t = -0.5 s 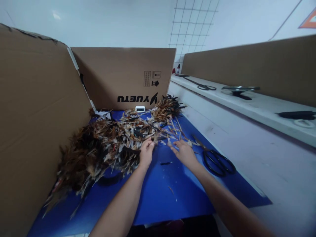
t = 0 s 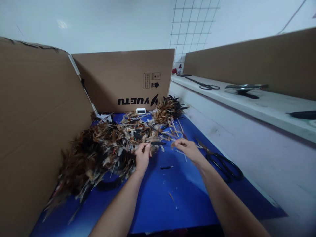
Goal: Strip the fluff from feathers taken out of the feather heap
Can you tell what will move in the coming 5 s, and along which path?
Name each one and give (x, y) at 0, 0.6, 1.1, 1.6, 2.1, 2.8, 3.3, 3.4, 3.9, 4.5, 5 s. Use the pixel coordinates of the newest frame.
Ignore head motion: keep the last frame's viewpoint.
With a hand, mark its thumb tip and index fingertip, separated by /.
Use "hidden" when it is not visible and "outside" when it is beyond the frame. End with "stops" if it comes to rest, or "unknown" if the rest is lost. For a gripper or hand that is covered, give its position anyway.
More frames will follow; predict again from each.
small bunch of brown feathers: (173, 143) (171, 147) (166, 149) (167, 149) (167, 149) (167, 149) (167, 148) (166, 148) (164, 147) (164, 148) (168, 148)
left hand: (151, 146)/(152, 147) (167, 156)/(166, 159) (165, 155)/(164, 157) (166, 155)/(164, 158) (166, 155)/(165, 158) (166, 155)/(165, 159) (166, 155)/(165, 159) (165, 155)/(165, 158) (164, 154)/(163, 157) (163, 153)/(163, 157) (166, 155)/(166, 160)
right hand: (175, 144)/(175, 148) (174, 149)/(176, 151) (168, 157)/(164, 154) (167, 153)/(166, 153) (167, 154)/(166, 155) (191, 144)/(192, 144) (190, 143)/(189, 146) (186, 142)/(187, 146) (175, 148)/(172, 148) (170, 155)/(166, 156) (168, 157)/(165, 158)

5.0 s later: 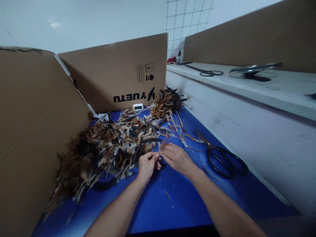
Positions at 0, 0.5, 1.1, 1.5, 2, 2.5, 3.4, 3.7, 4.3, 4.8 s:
right hand: (163, 154)/(160, 156) (178, 142)/(177, 141) (186, 139)/(184, 141) (173, 141)/(176, 139) (163, 149)/(163, 149) (161, 152)/(161, 150) (192, 147)/(189, 146) (200, 150)/(198, 153) (168, 150)/(170, 145) (167, 152)/(168, 147)

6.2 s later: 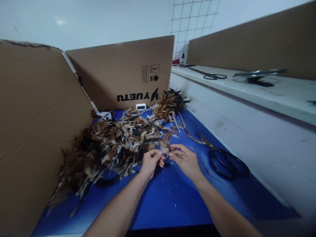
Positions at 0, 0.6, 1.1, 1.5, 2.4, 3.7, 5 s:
left hand: (163, 151)/(164, 155) (166, 153)/(166, 159) (168, 154)/(167, 160) (166, 154)/(166, 159) (165, 154)/(165, 158) (167, 155)/(167, 159) (168, 155)/(168, 160)
right hand: (169, 153)/(170, 148) (170, 152)/(169, 147) (170, 153)/(168, 148) (171, 152)/(172, 146) (210, 172)/(211, 177) (171, 153)/(172, 148) (170, 155)/(173, 149)

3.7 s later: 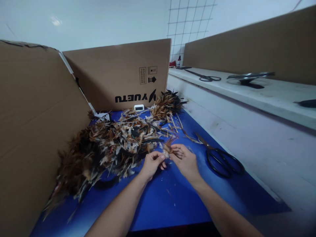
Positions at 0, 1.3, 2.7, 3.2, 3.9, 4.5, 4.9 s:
small bunch of brown feathers: (168, 149) (168, 150) (170, 151) (170, 151) (170, 150) (170, 149) (173, 153)
left hand: (166, 155)/(166, 159) (166, 156)/(167, 161) (165, 156)/(167, 162) (166, 157)/(167, 162) (166, 156)/(168, 161) (167, 156)/(168, 162) (169, 159)/(170, 164)
right hand: (170, 154)/(171, 148) (169, 155)/(172, 150) (169, 155)/(172, 151) (169, 155)/(172, 152) (198, 142)/(197, 144) unknown

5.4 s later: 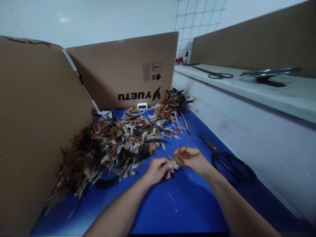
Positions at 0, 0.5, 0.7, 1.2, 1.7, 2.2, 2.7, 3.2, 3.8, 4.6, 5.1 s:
small bunch of brown feathers: (179, 158) (179, 157) (179, 158) (179, 157) (177, 156) (175, 154) (170, 151) (166, 147) (169, 149) (168, 148) (166, 146)
left hand: (173, 164)/(173, 170) (173, 163)/(172, 170) (173, 163)/(172, 169) (173, 163)/(172, 170) (172, 162)/(172, 168) (171, 160)/(171, 167) (168, 156)/(168, 162) (166, 154)/(166, 160) (167, 157)/(168, 164) (166, 156)/(168, 164) (163, 153)/(164, 160)
right hand: (176, 160)/(176, 157) (175, 160)/(175, 158) (175, 160)/(175, 157) (173, 160)/(174, 158) (195, 141)/(193, 139) (198, 138)/(194, 137) (188, 138)/(191, 134) (180, 147)/(185, 143) (170, 153)/(173, 149) (172, 151)/(172, 146) (178, 128)/(177, 130)

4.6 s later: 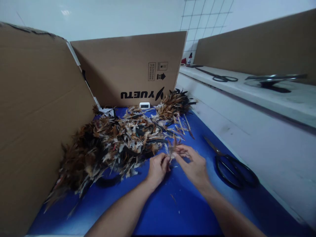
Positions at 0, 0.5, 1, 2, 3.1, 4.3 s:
small bunch of brown feathers: (172, 149) (170, 146) (167, 147) (168, 146) (169, 144) (164, 143)
left hand: (170, 157)/(171, 164) (167, 153)/(168, 160) (166, 152)/(167, 159) (167, 151)/(168, 159) (167, 153)/(169, 160) (165, 151)/(166, 159)
right hand: (177, 152)/(177, 147) (181, 129)/(180, 130) (178, 124)/(178, 126) (176, 150)/(177, 150) (172, 150)/(172, 149) (172, 156)/(172, 156)

